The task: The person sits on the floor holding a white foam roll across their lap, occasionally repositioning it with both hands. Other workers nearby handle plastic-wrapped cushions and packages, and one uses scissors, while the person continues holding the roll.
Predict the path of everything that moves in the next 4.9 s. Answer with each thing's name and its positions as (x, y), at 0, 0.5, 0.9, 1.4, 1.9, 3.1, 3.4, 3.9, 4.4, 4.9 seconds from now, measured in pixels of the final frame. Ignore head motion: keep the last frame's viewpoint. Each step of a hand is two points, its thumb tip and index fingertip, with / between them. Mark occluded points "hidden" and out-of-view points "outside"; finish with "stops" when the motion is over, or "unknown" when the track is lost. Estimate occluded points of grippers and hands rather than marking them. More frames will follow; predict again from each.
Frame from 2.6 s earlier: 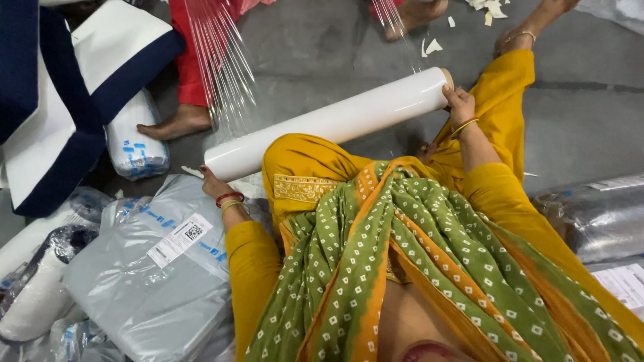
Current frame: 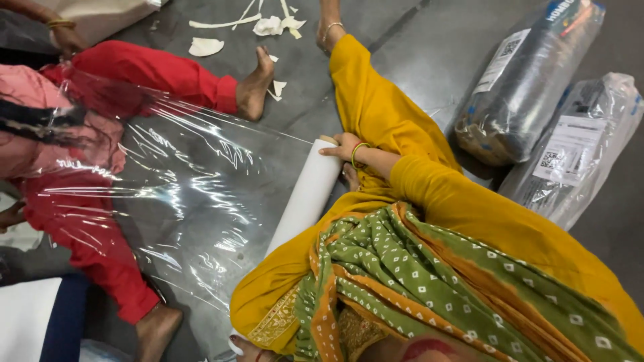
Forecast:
white roll of plastic wrap: (289, 236) (284, 234) (283, 235) (285, 227) (284, 224) (283, 221) (277, 219) (274, 219) (276, 218) (279, 216)
right hand: (320, 153)/(331, 147) (323, 147)/(335, 143) (322, 148)/(334, 142) (324, 144)/(333, 139) (325, 141)/(333, 136) (317, 129)/(316, 101) (313, 124)/(323, 117) (313, 120)/(321, 113) (317, 125)/(323, 112) (319, 126)/(327, 112)

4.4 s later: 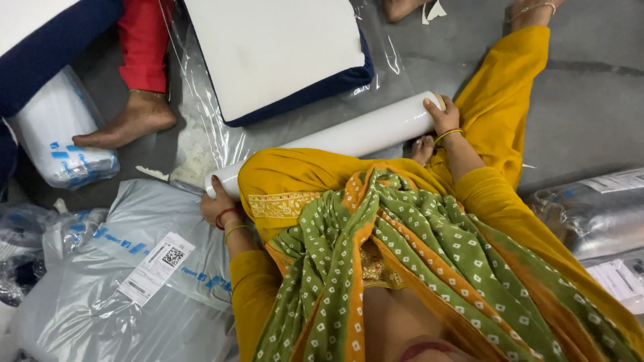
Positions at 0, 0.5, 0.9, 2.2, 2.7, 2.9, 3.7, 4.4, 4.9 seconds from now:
left hand: (216, 176)/(215, 192) (218, 176)/(217, 192) (219, 176)/(219, 192) (223, 177)/(222, 194) (223, 175)/(222, 191) (224, 174)/(221, 190) (221, 174)/(224, 184) stops
right hand: (426, 100)/(435, 94) (427, 102)/(437, 97) (427, 100)/(436, 95) (430, 104)/(441, 100) (429, 103)/(441, 99) (431, 103)/(442, 98) (429, 102)/(434, 103) (433, 105)/(435, 111) (433, 106)/(434, 112)

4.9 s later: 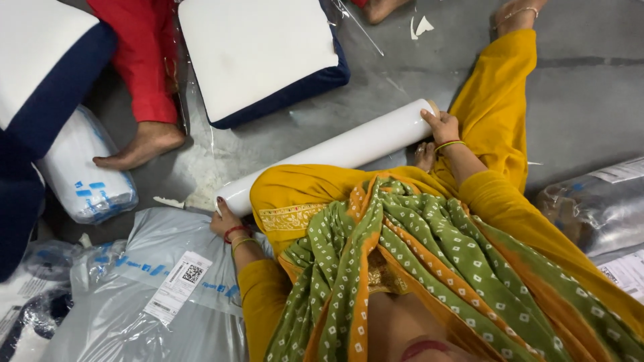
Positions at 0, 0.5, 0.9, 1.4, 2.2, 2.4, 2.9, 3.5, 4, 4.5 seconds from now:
left hand: (219, 197)/(225, 206) (218, 197)/(226, 207) (220, 198)/(228, 206) (219, 196)/(226, 205) (217, 195)/(222, 202) (216, 195)/(221, 201) (216, 194)/(222, 201) (206, 199)/(224, 203) (207, 200)/(223, 199) (221, 209)/(214, 209)
right hand: (423, 111)/(425, 117) (424, 111)/(426, 115) (426, 111)/(428, 114) (426, 110)/(427, 115) (424, 107)/(426, 111) (424, 107)/(425, 112) (426, 107)/(426, 110) (421, 108)/(423, 112) (421, 103)/(423, 113) (428, 96)/(426, 104)

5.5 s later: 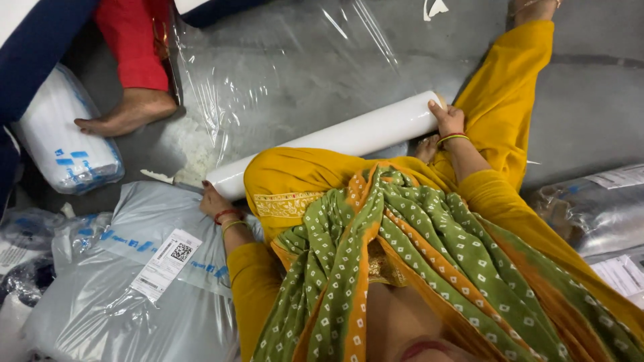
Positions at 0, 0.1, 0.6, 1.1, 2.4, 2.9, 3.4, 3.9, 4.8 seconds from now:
left hand: (204, 180)/(217, 185) (204, 180)/(218, 187) (214, 177)/(222, 188) (215, 168)/(222, 181) (215, 171)/(223, 181) stops

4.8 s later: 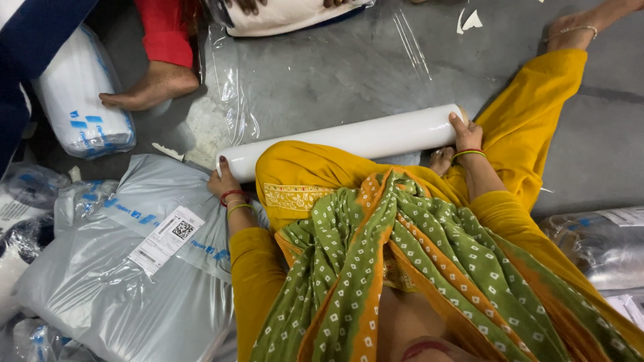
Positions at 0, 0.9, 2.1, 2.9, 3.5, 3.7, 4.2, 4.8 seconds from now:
white roll of plastic wrap: (342, 143) (339, 132) (341, 137) (341, 137) (341, 131) (342, 129) (350, 123) (357, 115)
large grey mailer package: (136, 259) (136, 259) (136, 259) (136, 259) (136, 259) (136, 259) (136, 259) (98, 271)
left hand: (223, 156)/(228, 165) (215, 159)/(228, 165) (222, 152)/(231, 164) (221, 152)/(228, 161) (221, 150)/(231, 157) (220, 154)/(229, 158) (228, 142)/(231, 159) (234, 177)/(223, 175)
right hand: (453, 113)/(452, 117) (453, 104)/(452, 107) (452, 108)/(449, 116) (452, 109)/(450, 115) (452, 100)/(450, 108) (456, 99)/(452, 107) (468, 92)/(466, 101) (462, 82)/(466, 86)

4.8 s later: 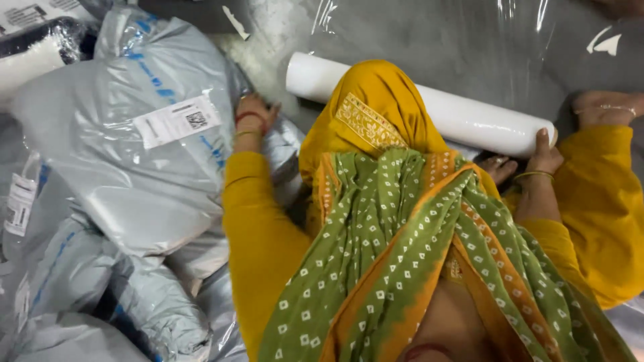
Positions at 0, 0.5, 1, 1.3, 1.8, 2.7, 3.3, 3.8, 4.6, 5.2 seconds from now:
white roll of plastic wrap: (421, 106) (424, 103) (408, 124) (408, 127) (404, 128) (402, 130) (402, 129) (402, 129) (402, 131) (398, 132)
large grey mailer package: (131, 146) (37, 181) (118, 206) stops
left hand: (276, 107)/(265, 99) (117, 97)/(95, 87) (302, 72)/(282, 74) (290, 75)/(274, 84) stops
right hand: (544, 128)/(541, 133) (543, 132)/(537, 144) (516, 154)/(513, 159) (518, 152)/(514, 156) (521, 153)/(515, 157) (525, 158)/(518, 160) (525, 157)/(518, 160) (525, 157)/(519, 158) (523, 156)/(516, 160) (520, 159)/(514, 161)

